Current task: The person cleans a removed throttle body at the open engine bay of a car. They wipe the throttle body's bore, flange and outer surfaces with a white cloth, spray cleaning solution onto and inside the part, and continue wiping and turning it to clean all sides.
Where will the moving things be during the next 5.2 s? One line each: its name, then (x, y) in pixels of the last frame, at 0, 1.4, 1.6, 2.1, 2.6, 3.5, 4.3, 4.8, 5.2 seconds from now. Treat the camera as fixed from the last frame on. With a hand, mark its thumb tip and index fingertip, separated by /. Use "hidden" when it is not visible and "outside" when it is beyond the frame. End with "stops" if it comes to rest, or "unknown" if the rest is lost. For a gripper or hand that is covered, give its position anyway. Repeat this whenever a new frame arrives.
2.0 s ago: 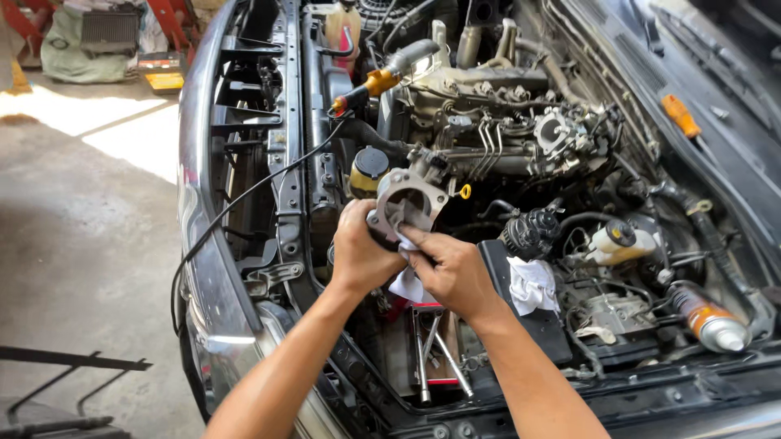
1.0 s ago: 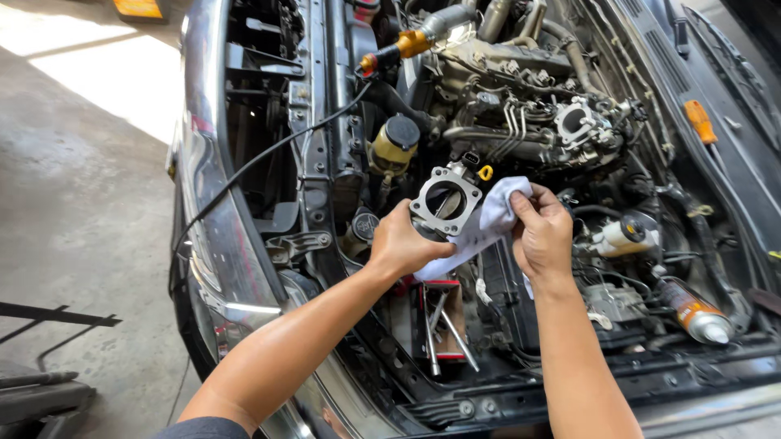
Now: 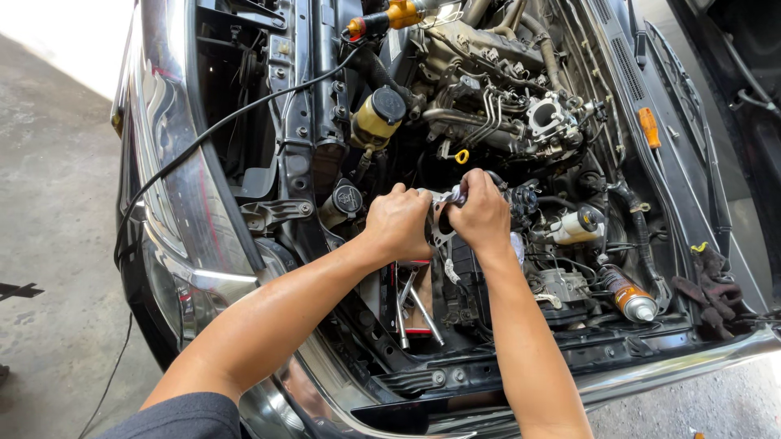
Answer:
metal throttle body: (441, 216) (444, 217) (445, 220) (446, 224) (448, 224) (450, 222) (450, 226) (455, 194) (445, 179)
white cloth: (455, 195) (459, 200) (461, 203) (461, 205) (464, 205) (470, 207) (466, 207) (483, 216) (461, 216)
left hand: (425, 246)/(419, 208) (428, 247)/(418, 209) (426, 247)/(420, 210) (424, 249)/(424, 212) (427, 251)/(426, 210) (429, 252)/(429, 208) (429, 255)/(428, 211) (430, 234)/(428, 187) (423, 220)/(419, 176)
right hand: (451, 196)/(467, 187) (454, 200)/(470, 188) (454, 202)/(462, 186) (457, 210)/(467, 191) (460, 211)/(471, 193) (465, 212)/(473, 191) (461, 208)/(476, 193) (505, 190)/(509, 190) (495, 184)/(484, 183)

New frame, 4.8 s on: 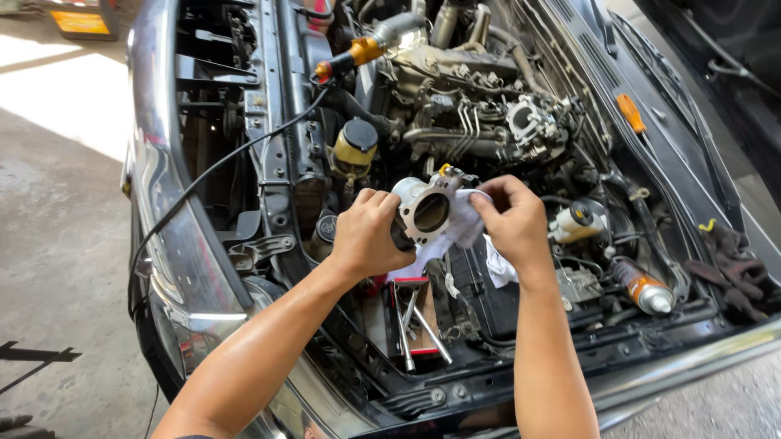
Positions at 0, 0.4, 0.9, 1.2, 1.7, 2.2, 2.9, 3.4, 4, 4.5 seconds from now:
metal throttle body: (426, 209) (414, 196) (410, 191) (413, 193) (412, 194) (419, 198) (421, 200) (419, 197) stops
white cloth: (459, 226) (440, 229) (416, 237) (409, 247) (441, 228) (421, 237) (415, 245) (413, 250) (411, 252) (464, 214)
left hand: (408, 250)/(398, 206) (401, 238)/(388, 197) (398, 237)/(383, 198) (401, 238)/(387, 200) (399, 238)/(386, 198) (403, 240)/(393, 208) (403, 241)/(395, 209) (405, 244)/(392, 204) (403, 239)/(390, 203) (409, 230)/(386, 192)
right hand: (475, 198)/(480, 197) (466, 193)/(456, 194) (436, 227)/(423, 209) (431, 233)/(417, 215) (466, 193)/(447, 204) (437, 236)/(437, 204) (433, 240)/(428, 218) (429, 239)/(414, 213) (422, 232)/(419, 216) (513, 178)/(513, 172)

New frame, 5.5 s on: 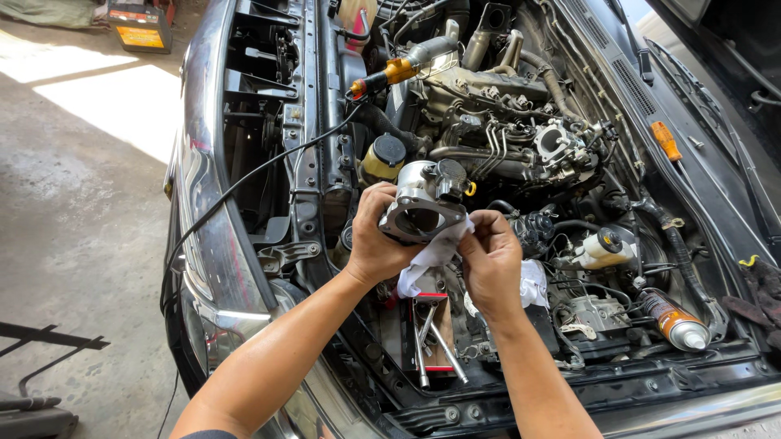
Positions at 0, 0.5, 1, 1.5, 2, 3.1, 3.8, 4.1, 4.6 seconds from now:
metal throttle body: (425, 204) (452, 215) (460, 210) (457, 215) (426, 194) (428, 193) (433, 199) stops
white cloth: (436, 252) (421, 258) (442, 260) (461, 252) (429, 285) stops
orange and black spray can: (674, 320) (674, 320) (674, 320) (674, 320) (674, 320) (459, 248) (450, 236) stops
left hand: (431, 232)/(405, 202) (418, 225)/(427, 201) (432, 170)/(458, 211) (458, 186)/(463, 196) (430, 167)/(436, 177) (428, 159)/(432, 167) (431, 166)/(435, 178) (434, 171)/(437, 185) (433, 172)/(439, 188)
right hand: (463, 229)/(469, 220) (473, 222)/(480, 206) (484, 230)/(489, 210) (514, 235)/(510, 223) (650, 325)/(715, 326) (456, 217)/(481, 199) (436, 236)/(455, 207) (434, 238)/(451, 208) (432, 241)/(449, 213)

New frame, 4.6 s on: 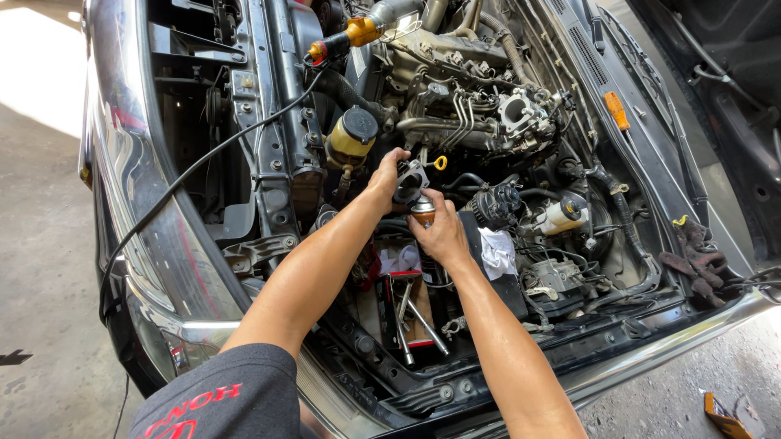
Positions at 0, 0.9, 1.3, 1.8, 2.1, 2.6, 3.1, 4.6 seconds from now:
left hand: (408, 148)/(412, 165) (419, 150)/(415, 170) (418, 150)/(409, 169) (408, 149)/(414, 172) (411, 152)/(416, 173) (410, 152)/(414, 174) (409, 151)/(408, 171) (425, 153)/(426, 173)
right hand: (409, 220)/(424, 190) (397, 230)/(408, 196) (402, 228)/(416, 195) (405, 221)/(422, 190) (404, 222)/(421, 189) (400, 227)/(412, 194) stops

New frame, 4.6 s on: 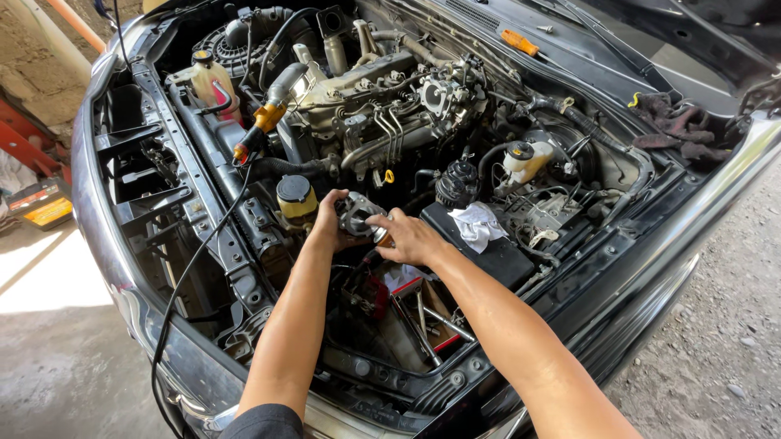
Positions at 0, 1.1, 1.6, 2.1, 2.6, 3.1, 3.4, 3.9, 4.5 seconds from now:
metal throttle body: (358, 216) (375, 197) (371, 195) (359, 198) stops
orange and black spray can: (387, 239) (421, 238) (407, 214) (387, 226) (384, 232) (390, 227) (389, 227) (386, 229) (498, 194)
left hand: (348, 183)/(365, 197) (396, 209)/(372, 180) (387, 211)/(364, 176) (377, 215)/(351, 178) (377, 218)/(357, 180) (374, 222)/(357, 180) (375, 220)/(358, 175) (375, 216)/(357, 172) (377, 220)/(358, 189)
right hand: (378, 251)/(365, 218) (398, 204)/(393, 188) (393, 222)/(397, 181) (379, 236)/(378, 203) (376, 243)/(373, 211) (384, 237)/(380, 205) (384, 235)/(379, 204) (378, 240)/(375, 205) (496, 176)/(522, 147)

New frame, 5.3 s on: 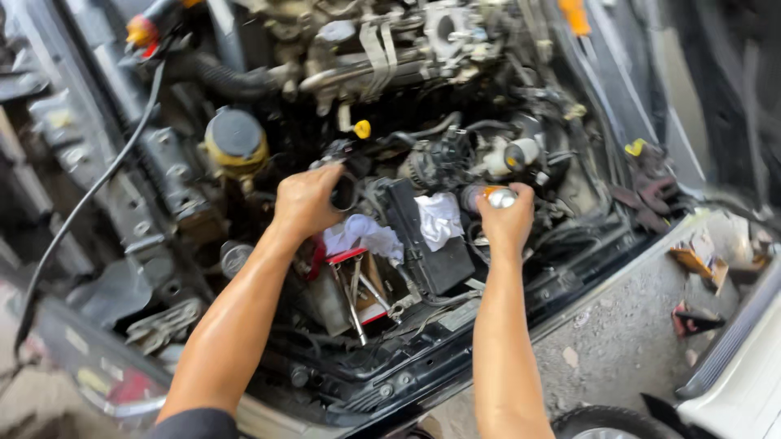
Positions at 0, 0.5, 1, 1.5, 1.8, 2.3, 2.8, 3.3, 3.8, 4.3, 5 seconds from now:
metal throttle body: (340, 183) (324, 154) (322, 161) (337, 169) (339, 170) (346, 171) (364, 185) (361, 183) (362, 183) (361, 183) (366, 187)
white cloth: (439, 219) (439, 219) (439, 219) (438, 221) (442, 207) (384, 207) (404, 209) stops
orange and black spray can: (491, 200) (477, 199) (466, 197) (473, 199) stops
left hand: (344, 206)/(342, 170) (342, 187)/(313, 145) (339, 186)/(315, 149) (339, 193)/(338, 161) (343, 192)/(340, 161) (342, 199)/(347, 166) (351, 213)/(366, 185) (348, 211)/(364, 182) (352, 213)/(365, 183) (353, 211)/(365, 183) (357, 218)/(370, 188)
right hand: (480, 195)/(513, 186) (459, 203)/(486, 185) (448, 202)/(462, 186) (447, 209)/(457, 205) (458, 197)/(449, 194) (359, 234)/(360, 222) (368, 241)/(363, 222) (373, 236)/(375, 231) (379, 238)/(376, 230) (372, 245)/(361, 219) (370, 247)/(361, 224)

